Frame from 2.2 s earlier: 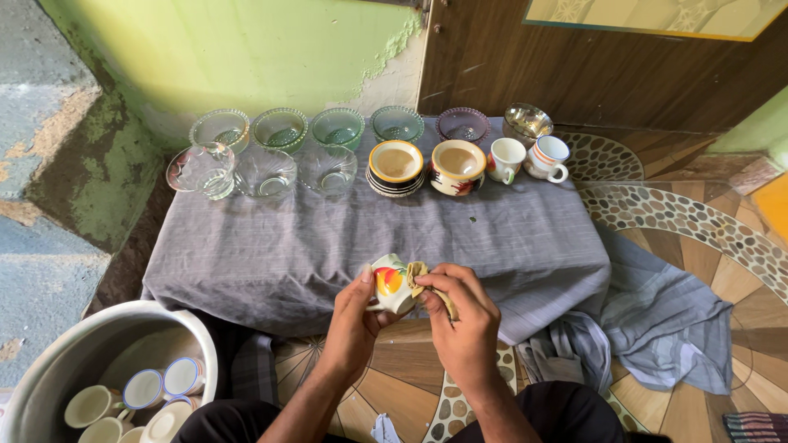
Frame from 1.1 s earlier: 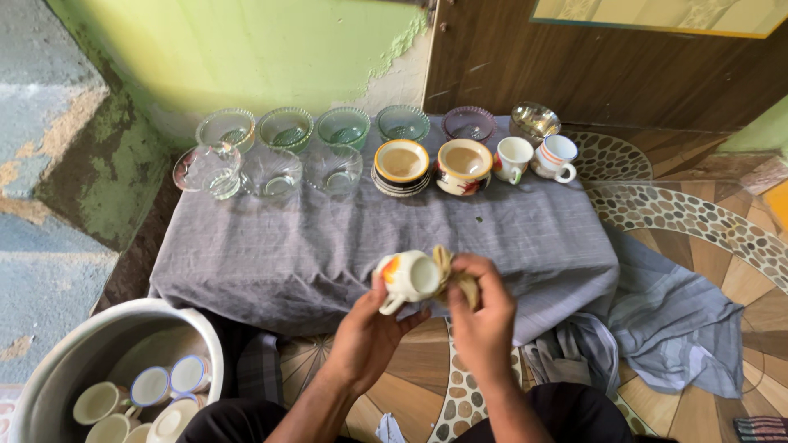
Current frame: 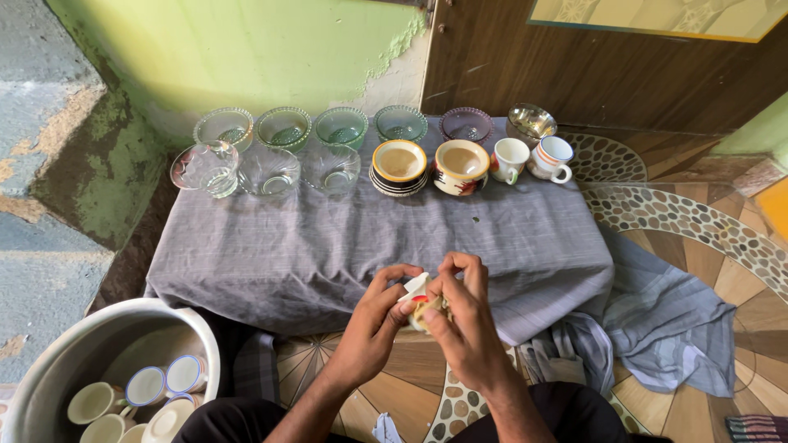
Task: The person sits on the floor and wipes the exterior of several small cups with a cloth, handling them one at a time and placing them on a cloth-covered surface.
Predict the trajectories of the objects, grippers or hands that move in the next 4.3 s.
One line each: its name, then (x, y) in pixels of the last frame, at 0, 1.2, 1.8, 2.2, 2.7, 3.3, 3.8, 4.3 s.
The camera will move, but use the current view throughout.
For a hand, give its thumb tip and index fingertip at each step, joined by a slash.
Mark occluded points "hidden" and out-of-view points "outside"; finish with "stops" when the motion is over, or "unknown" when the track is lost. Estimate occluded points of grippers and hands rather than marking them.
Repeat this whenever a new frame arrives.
small yellowish wiping cloth: (428, 310) (430, 283) (429, 289) (435, 277) (432, 276) (423, 296) (414, 301) (411, 300)
left hand: (408, 299)/(423, 301) (402, 296)/(411, 288) (392, 291)/(403, 297) (393, 299)/(403, 308) (388, 292)/(394, 309) (391, 296)/(406, 303) (385, 295)/(404, 308) (386, 293)/(407, 296)
right hand: (430, 309)/(430, 296) (445, 292)/(433, 266) (444, 297)/(430, 274) (440, 290)/(428, 269) (438, 288)/(431, 266) (433, 302)/(420, 281) (429, 304)/(413, 284) (425, 300)/(413, 282)

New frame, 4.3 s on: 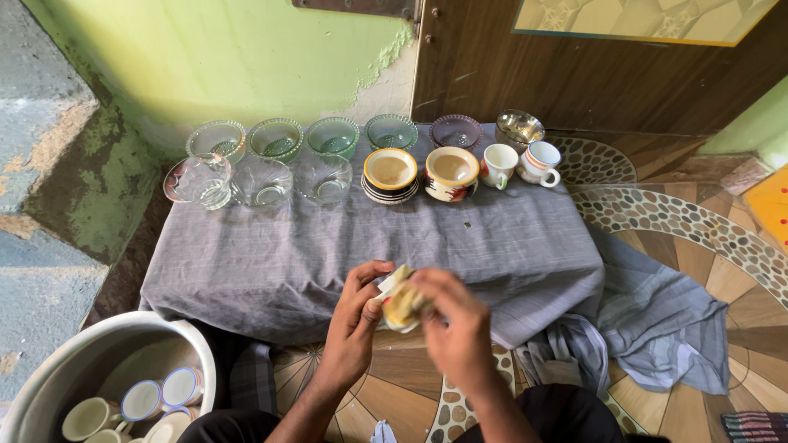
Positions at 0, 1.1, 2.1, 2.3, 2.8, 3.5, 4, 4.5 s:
small white cup with fruit print: (396, 303) (409, 313) (402, 305) (384, 297) (390, 296) (391, 307) (394, 303) (391, 300)
small yellowish wiping cloth: (404, 304) (431, 287) (421, 282) (390, 301) (397, 318) (395, 290) (393, 309) (414, 305)
left hand: (379, 298)/(400, 301) (381, 304)/(394, 317) (380, 292)/(392, 295) (375, 288)/(388, 291) (378, 296)/(392, 297) (369, 289)/(398, 296) (383, 297)/(394, 311) (384, 300)/(392, 292)
right hand: (418, 304)/(405, 286) (433, 295)/(423, 277) (417, 289)/(417, 274) (414, 314)/(391, 301) (416, 315)/(402, 298) (395, 315)/(390, 309) (404, 315)/(394, 303) (412, 302)/(406, 293)

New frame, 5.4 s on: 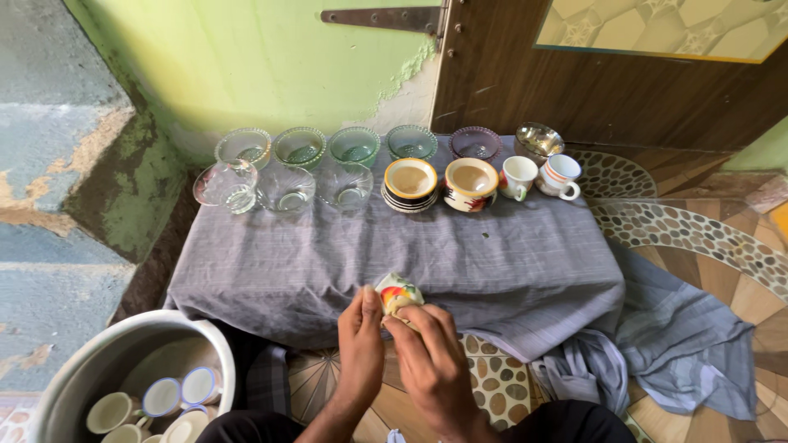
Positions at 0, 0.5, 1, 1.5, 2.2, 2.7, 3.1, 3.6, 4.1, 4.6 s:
small white cup with fruit print: (396, 295) (409, 299) (429, 290) (418, 282) (409, 283) (419, 286) (412, 284) (414, 279) (424, 287) (426, 289)
small yellowish wiping cloth: (403, 310) (451, 309) (469, 294) (434, 313) (434, 318) (453, 303) (442, 319) (436, 321) (453, 285) (436, 294)
left hand: (372, 290)/(392, 304) (373, 285)/(407, 286) (407, 301)/(430, 297) (390, 299)/(420, 292) (386, 298)/(408, 290) (402, 300)/(421, 296) (396, 297)/(419, 290) (394, 295)/(422, 291) (426, 310)/(429, 307) (435, 315)/(434, 309)
right hand: (399, 332)/(392, 315) (435, 310)/(432, 298) (457, 306)/(463, 295) (436, 317)/(438, 296) (428, 314)/(429, 297) (447, 306)/(454, 291) (431, 309)/(437, 294) (428, 313)/(434, 302) (456, 299)/(450, 281) (446, 310)/(438, 292)

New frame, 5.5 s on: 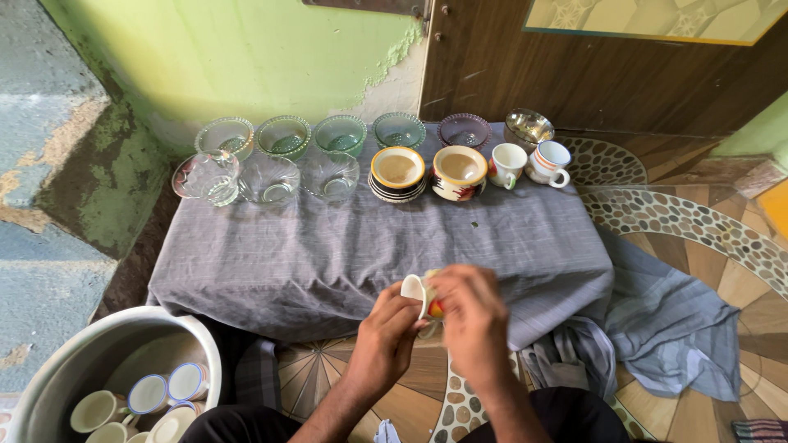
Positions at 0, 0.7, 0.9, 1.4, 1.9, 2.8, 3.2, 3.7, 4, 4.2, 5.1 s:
small white cup with fruit print: (421, 298) (419, 301) (429, 304) (418, 300) (412, 290) (411, 283) (415, 282) (409, 278) (414, 285) (402, 281) (417, 304)
small yellowish wiping cloth: (433, 287) (431, 296) (448, 281) (461, 296) (442, 316) (431, 309) (424, 295) (401, 313) (428, 311) (403, 304) (438, 289)
left hand: (424, 320)/(424, 307) (420, 320)/(421, 312) (423, 324)/(423, 317) (388, 301)/(413, 302) (386, 294)/(410, 289) (381, 299)/(400, 292) (388, 298)/(410, 295) (386, 297)/(410, 292) (396, 301)/(419, 302) (382, 295)/(406, 297) (400, 295)/(420, 304)
right hand: (439, 287)/(434, 279) (440, 293)/(425, 283) (451, 288)/(435, 281) (447, 296)/(451, 279) (444, 307)/(447, 298) (434, 309)/(431, 289) (425, 305)/(418, 292) (407, 312)/(406, 305) (425, 308)/(428, 300) (407, 316)/(404, 304) (443, 292)/(434, 289)

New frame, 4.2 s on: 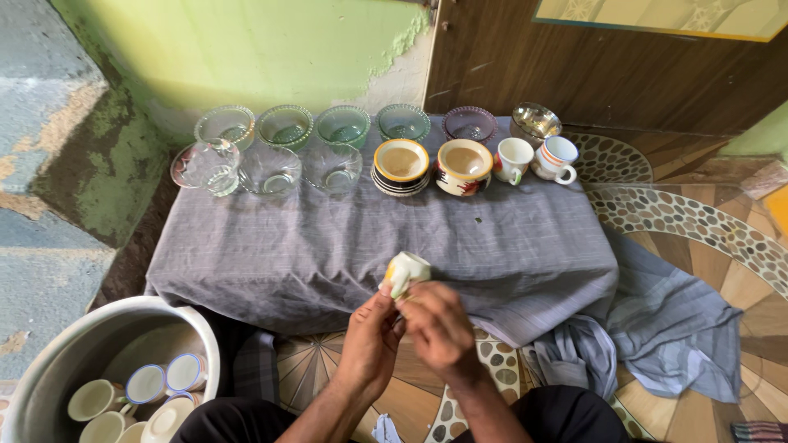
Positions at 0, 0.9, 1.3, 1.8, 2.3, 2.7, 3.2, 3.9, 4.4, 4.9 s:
small white cup with fruit print: (406, 273) (421, 296) (421, 293) (412, 282) (415, 283) (418, 283) (411, 285) (402, 266) (381, 247) (195, 204)
small yellowish wiping cloth: (408, 297) (443, 281) (438, 280) (421, 287) (430, 298) (417, 314) (458, 289) (426, 308) (469, 284) (471, 283)
left hand: (385, 287)/(409, 289) (404, 287)/(424, 297) (409, 295)/(412, 304) (404, 296)/(408, 289) (411, 302)/(413, 296) (405, 305)/(414, 298) (398, 291)/(411, 283) (383, 278)/(404, 273) (375, 265)/(375, 254) (218, 219)/(216, 214)
right hand: (411, 308)/(409, 297) (448, 285)/(439, 282) (452, 288)/(440, 274) (441, 291)/(428, 282) (439, 294)/(428, 274) (433, 306)/(416, 294) (445, 285)/(446, 275) (419, 301)/(435, 279) (471, 277)/(462, 267) (472, 276)/(461, 267)

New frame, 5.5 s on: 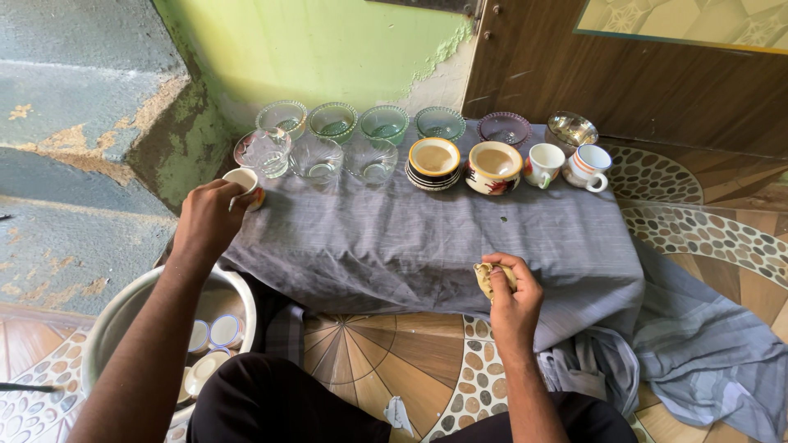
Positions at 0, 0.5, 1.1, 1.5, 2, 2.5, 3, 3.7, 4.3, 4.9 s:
small yellowish wiping cloth: (494, 279) (493, 279) (497, 280) (496, 279) (498, 281) (481, 268) (465, 275) (470, 270) (460, 278) (472, 270)
small white cup with fruit print: (160, 334) (160, 334) (160, 334) (154, 336) (154, 323) (312, 232) (435, 260) (435, 251) (424, 262) (431, 269)
left hand: (251, 198)/(247, 191) (255, 196)/(248, 188) (143, 288)/(146, 287) (151, 328)/(160, 323) (141, 317)/(152, 308) (274, 243)/(291, 217) (422, 255)/(427, 236) (429, 272)/(431, 255) (430, 284)/(435, 265) (422, 274)/(434, 270)
right hand: (495, 269)/(485, 261) (496, 271)/(485, 262) (503, 270)/(495, 260) (502, 270)/(494, 260) (505, 269)/(496, 261) (488, 272)/(491, 241) (436, 278)/(454, 241) (458, 274)/(472, 243) (449, 274)/(452, 258) (486, 274)/(471, 269)

